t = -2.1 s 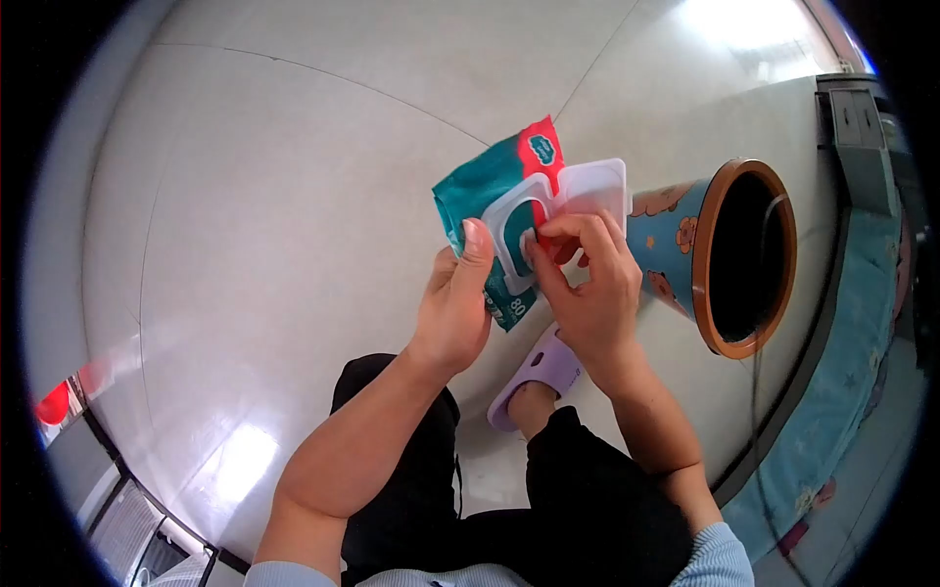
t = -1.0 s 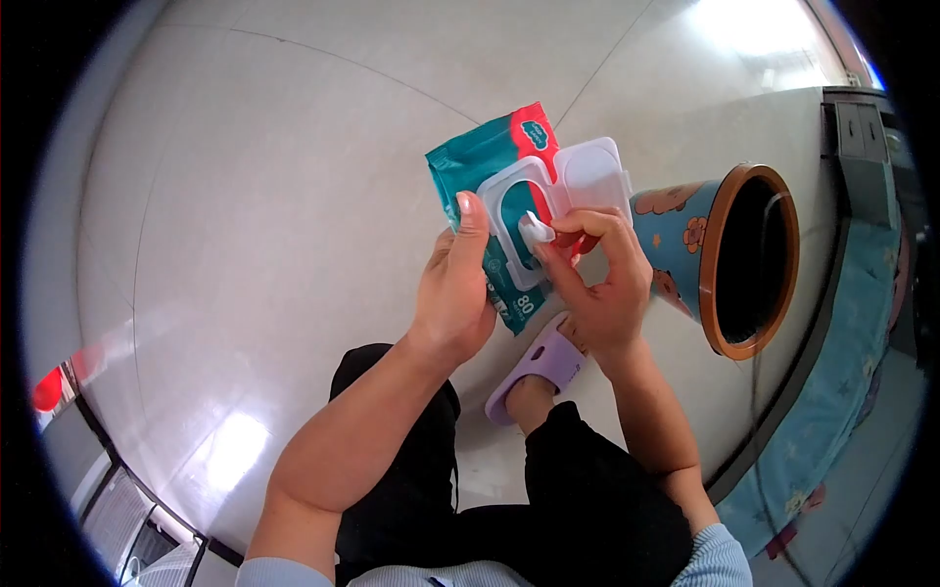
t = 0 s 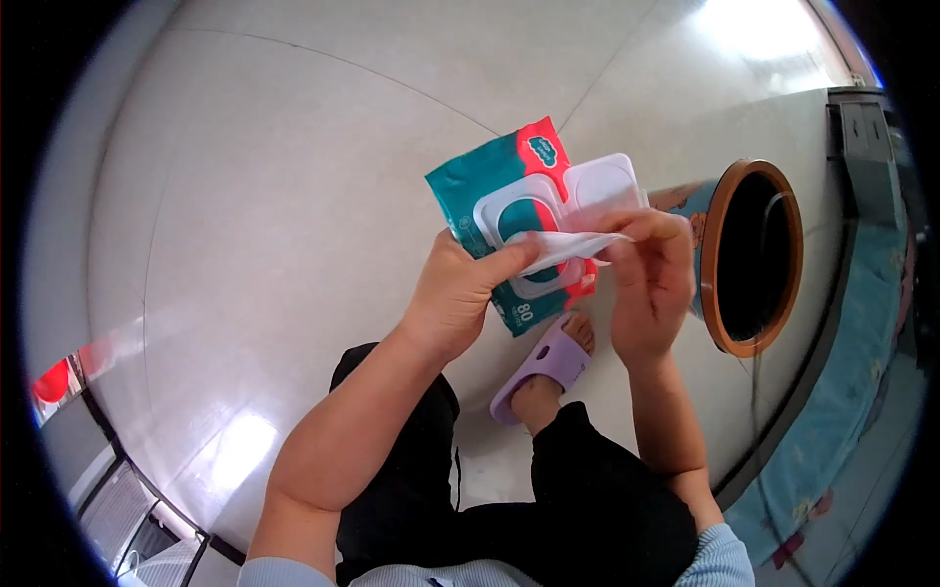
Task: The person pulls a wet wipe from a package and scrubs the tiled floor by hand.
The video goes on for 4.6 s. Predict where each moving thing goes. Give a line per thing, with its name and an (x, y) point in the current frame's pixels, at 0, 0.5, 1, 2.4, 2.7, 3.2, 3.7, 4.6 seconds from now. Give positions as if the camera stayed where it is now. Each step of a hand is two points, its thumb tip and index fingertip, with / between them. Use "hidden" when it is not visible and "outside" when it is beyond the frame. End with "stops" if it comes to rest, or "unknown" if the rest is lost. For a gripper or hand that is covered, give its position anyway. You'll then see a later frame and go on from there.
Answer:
teal and pink wet wipes package: (514, 227) (500, 234) (521, 238) (501, 235) (507, 248) (504, 244) (479, 224) (280, 276)
white wet wipe: (573, 247) (595, 268) (567, 261) hidden hidden (567, 227) (538, 196) (523, 182)
left hand: (534, 236)/(527, 215) (515, 232)/(510, 215) (542, 241)/(534, 221) (494, 227)/(491, 199) (510, 251)/(506, 216) (515, 235)/(474, 210) (484, 220)/(481, 203) (265, 285)/(257, 272)
right hand: (608, 245)/(618, 235) (662, 259)/(669, 247) (578, 268)/(580, 251) (599, 230)/(591, 215) (582, 231)/(560, 227) (537, 253)/(539, 240) (507, 214)/(513, 212) (516, 206)/(521, 183)

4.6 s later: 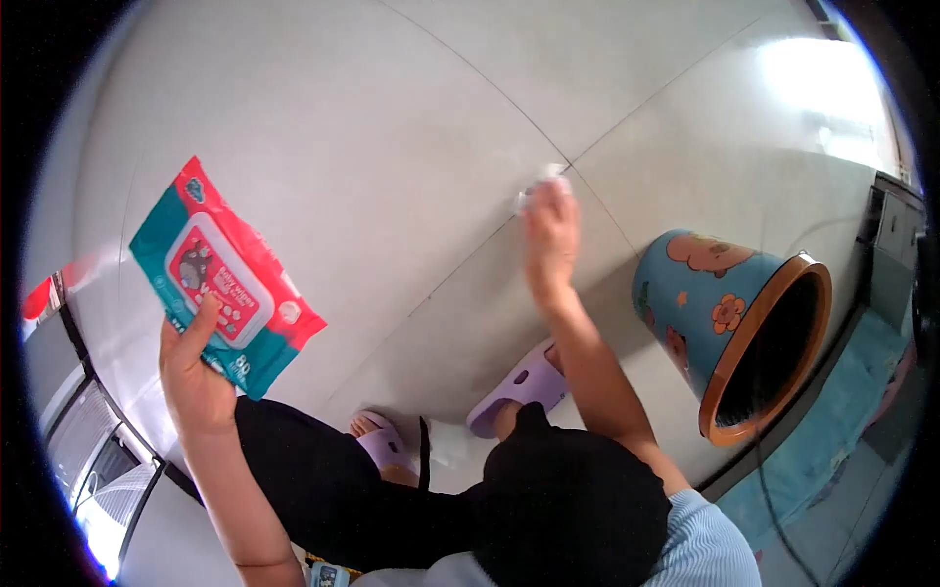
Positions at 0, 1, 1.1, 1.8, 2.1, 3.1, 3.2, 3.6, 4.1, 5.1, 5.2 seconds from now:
teal and pink wet wipes package: (223, 279) (207, 289) (206, 289) (195, 290) (186, 302) (218, 271) (203, 274) (153, 308) (119, 385) (151, 474) (157, 483)
white wet wipe: (543, 183) (510, 143) (596, 109) (586, 18) (588, 19) (540, 113) (611, 122) (342, 261) (383, 204) (460, 129) (401, 208)
left hand: (202, 297)/(200, 268) (178, 312)/(177, 285) (178, 314)/(177, 284) (175, 306)/(174, 285) (169, 322)/(167, 298) (150, 261)/(198, 235) (141, 269)/(186, 237) (129, 294)/(142, 292) (105, 366)/(116, 364) (116, 438)/(133, 445) (124, 447)/(140, 457)
right hand: (527, 209)/(540, 185) (513, 179)/(513, 151) (577, 134)/(589, 108) (565, 36)/(567, 21) (566, 26)/(579, 10) (548, 145)/(540, 123) (608, 143)/(608, 122) (369, 273)/(351, 259) (398, 240)/(382, 216) (441, 187)/(442, 153) (417, 256)/(402, 228)

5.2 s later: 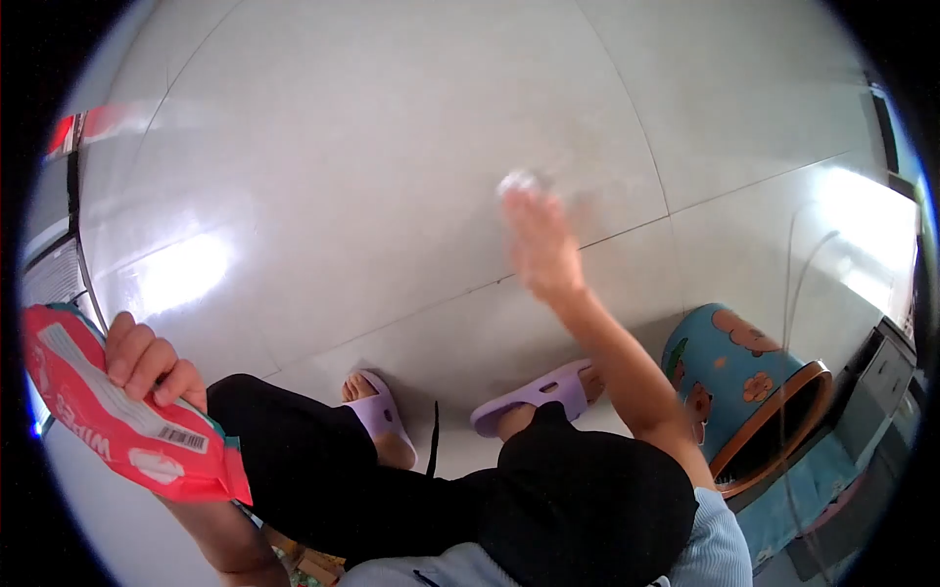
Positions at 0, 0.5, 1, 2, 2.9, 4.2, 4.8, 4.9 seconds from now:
teal and pink wet wipes package: (129, 414) (145, 429) (145, 439) (150, 440) (148, 462) (139, 476) (135, 479) (132, 479)
white wet wipe: (519, 185) (556, 242) (465, 290) (473, 260) (436, 396) (306, 269) (308, 346) (318, 343)
left hand: (91, 345)/(113, 368) (108, 363)/(128, 376) (103, 351)/(119, 375) (100, 341)/(120, 375) (100, 365)/(110, 399) (97, 410)/(110, 428) (102, 416)/(112, 439) (106, 432)/(114, 447)
right hand: (514, 237)/(512, 204) (560, 274)/(550, 257) (489, 305)/(475, 290) (469, 309)/(468, 273) (476, 418)/(440, 408) (334, 303)/(313, 281) (328, 361)/(311, 339) (359, 369)/(331, 352)

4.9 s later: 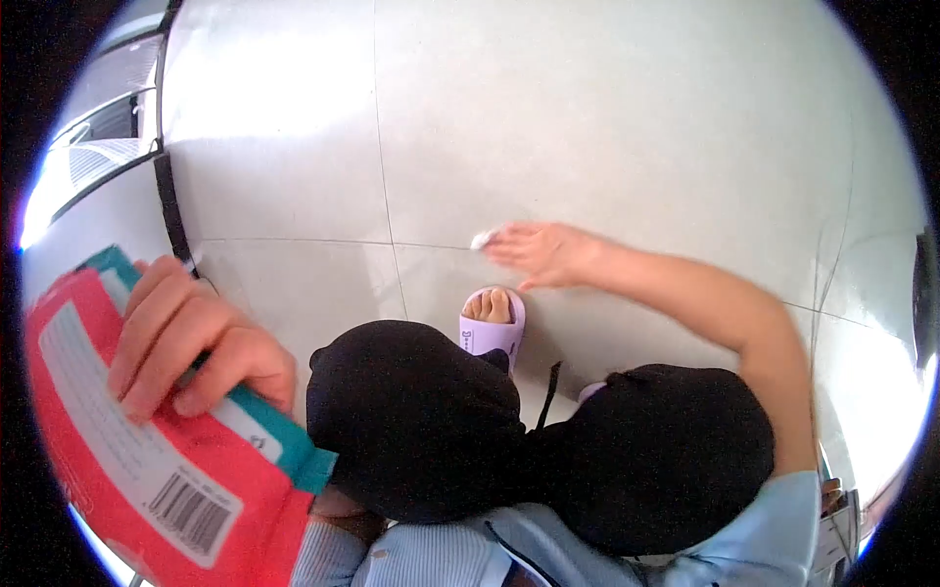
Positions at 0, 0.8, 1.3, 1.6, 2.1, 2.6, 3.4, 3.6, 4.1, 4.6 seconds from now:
teal and pink wet wipes package: (169, 433) (167, 391) (179, 404) (183, 399) (208, 424) (237, 465) (220, 433) (237, 439) (272, 440) (282, 392)
white wet wipe: (483, 241) (405, 192) (459, 30) (478, 147) (543, 165) (567, 118) (661, 202) (706, 94) (769, 111) (848, 201)
left hand: (116, 297)/(132, 346) (145, 278)/(139, 331) (143, 297)/(145, 345) (150, 281)/(152, 339) (155, 273)/(166, 361) (172, 274)/(195, 396) (174, 260)/(193, 385) (175, 255)/(203, 391) (188, 223)/(237, 382) (243, 154)/(288, 315)
right hand: (523, 293)/(494, 258) (430, 225)/(408, 207) (466, 80)/(450, 56) (504, 184)/(482, 160) (556, 204)/(538, 181) (564, 164)/(552, 138) (666, 236)/(648, 214) (701, 136)/(691, 110) (761, 124)/(756, 116) (837, 194)/(832, 194)

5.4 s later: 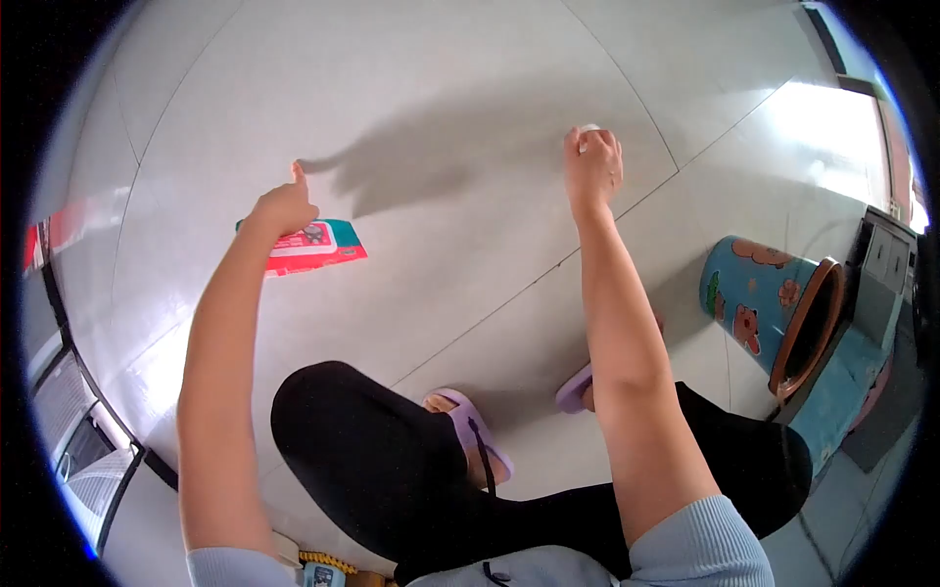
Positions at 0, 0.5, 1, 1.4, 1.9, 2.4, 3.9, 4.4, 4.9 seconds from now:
teal and pink wet wipes package: (303, 247) (304, 251) (305, 248) (304, 247) (301, 251) (372, 147) outside outside outside
white wet wipe: (589, 132) (583, 139) (534, 142) (560, 143) (498, 137) (722, 126) (736, 43) (670, 3) (791, 61)
left hand: (303, 211)/(291, 161) (309, 218)/(289, 162) (309, 221)/(291, 167) (311, 216)/(302, 159) (304, 220)/(293, 164) (379, 115)/(371, 62) outside outside outside
right hand: (577, 140)/(578, 139) (523, 157)/(525, 149) (528, 144)/(527, 136) (563, 148)/(562, 147) (499, 149)/(493, 153) (717, 128)/(711, 132) (742, 54)/(739, 53) (674, 17)/(665, 9) (797, 72)/(791, 66)

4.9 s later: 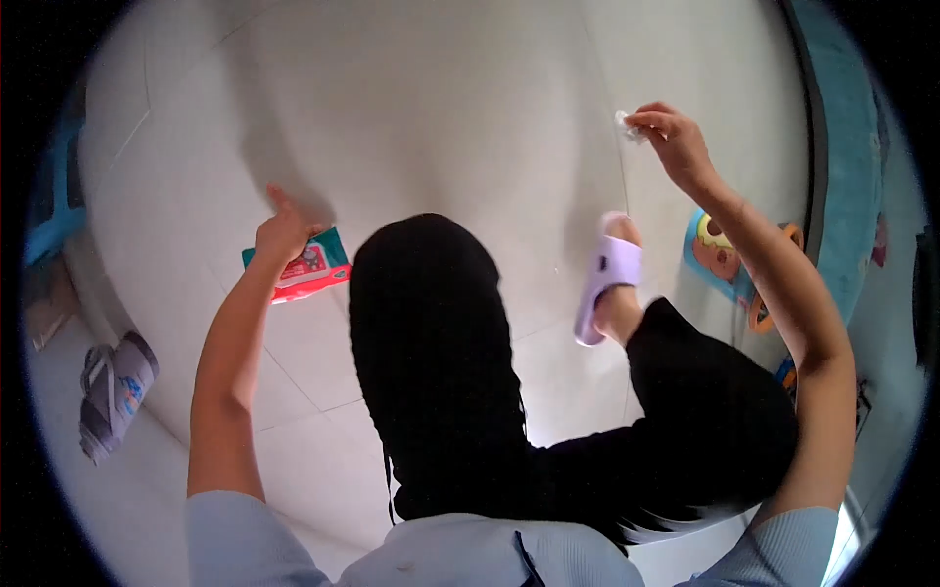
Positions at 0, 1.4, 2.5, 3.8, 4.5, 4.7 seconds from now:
teal and pink wet wipes package: (297, 266) (293, 267) (293, 267) (294, 269) (351, 320) (382, 441)
white wet wipe: (629, 126) (482, 88) (424, 191) (376, 174) (516, 146) (628, 166)
left hand: (318, 228)/(273, 186) (305, 236)/(256, 190) (307, 233)/(260, 191) (306, 238)/(257, 196) (332, 268)/(301, 254) (339, 383)/(344, 374)
right hand: (644, 126)/(630, 121) (503, 68)/(503, 63) (442, 200)/(428, 198) (388, 168)/(384, 164) (528, 143)/(513, 130) (639, 168)/(626, 153)

